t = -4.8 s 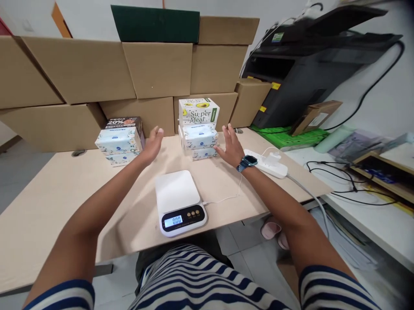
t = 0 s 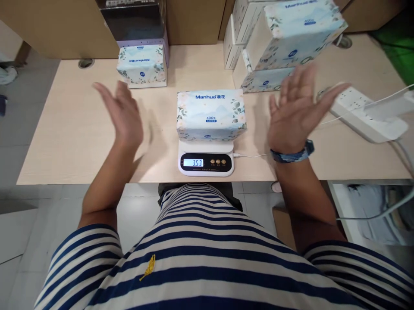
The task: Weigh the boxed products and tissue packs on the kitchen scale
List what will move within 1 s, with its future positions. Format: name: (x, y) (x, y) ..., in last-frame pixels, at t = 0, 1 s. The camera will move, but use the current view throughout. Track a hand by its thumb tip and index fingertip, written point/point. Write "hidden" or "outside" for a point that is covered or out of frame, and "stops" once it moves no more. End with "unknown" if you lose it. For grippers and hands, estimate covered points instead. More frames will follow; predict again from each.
floral blue-white tissue pack: (211, 114) (301, 73)
left hand: (89, 92)/(112, 76) (255, 15)/outside
right hand: (345, 88)/(300, 59) outside/(381, 22)

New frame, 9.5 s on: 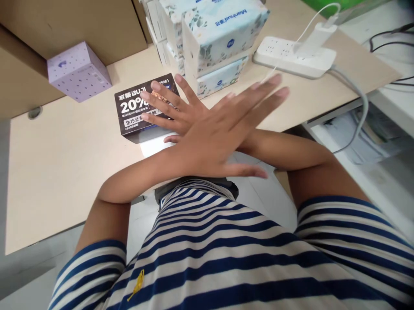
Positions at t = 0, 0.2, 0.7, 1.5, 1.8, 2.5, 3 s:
dark brown BUJI snack box: (148, 108) (148, 108) (148, 108) (159, 114) (162, 119) stops
left hand: (263, 170)/(271, 103) (260, 157)/(269, 114) (97, 130)/(99, 104) (110, 155)/(127, 119) (91, 153)/(114, 120) (89, 141)/(103, 115) (91, 140)/(103, 114)

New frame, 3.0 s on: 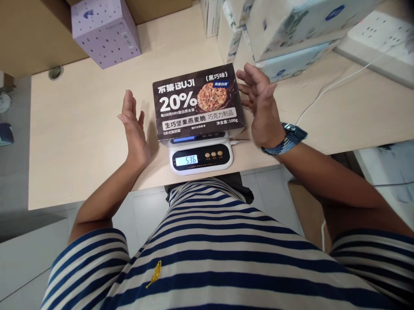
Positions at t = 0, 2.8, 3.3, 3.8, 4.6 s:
purple dotted box: (105, 31) (92, 37) (175, 72) (191, 106) (203, 103)
right hand: (273, 90)/(240, 64) outside/(112, 3) (272, 111)/(229, 64) (250, 138)/(242, 94) (267, 130)/(246, 92)

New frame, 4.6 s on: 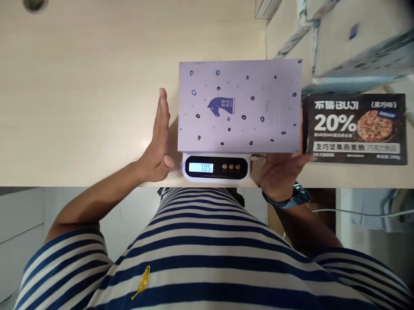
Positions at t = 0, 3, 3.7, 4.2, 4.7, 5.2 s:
purple dotted box: (240, 107) outside (387, 116) (396, 114) stops
right hand: (309, 161)/(300, 111) outside outside outside unknown

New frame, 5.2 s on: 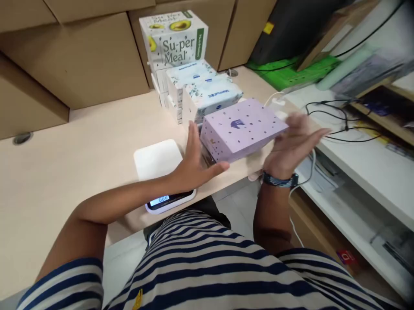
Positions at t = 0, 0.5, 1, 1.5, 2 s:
purple dotted box: (243, 129) (159, 160) (162, 155) stops
left hand: (223, 173)/(190, 118) (127, 202)/(114, 149) (101, 190)/(101, 152) (102, 185)/(108, 150) (104, 183)/(106, 150)
right hand: (329, 135)/(298, 113) (206, 184)/(183, 146) (212, 175)/(195, 147) (222, 171)/(205, 141) (217, 173)/(202, 143)

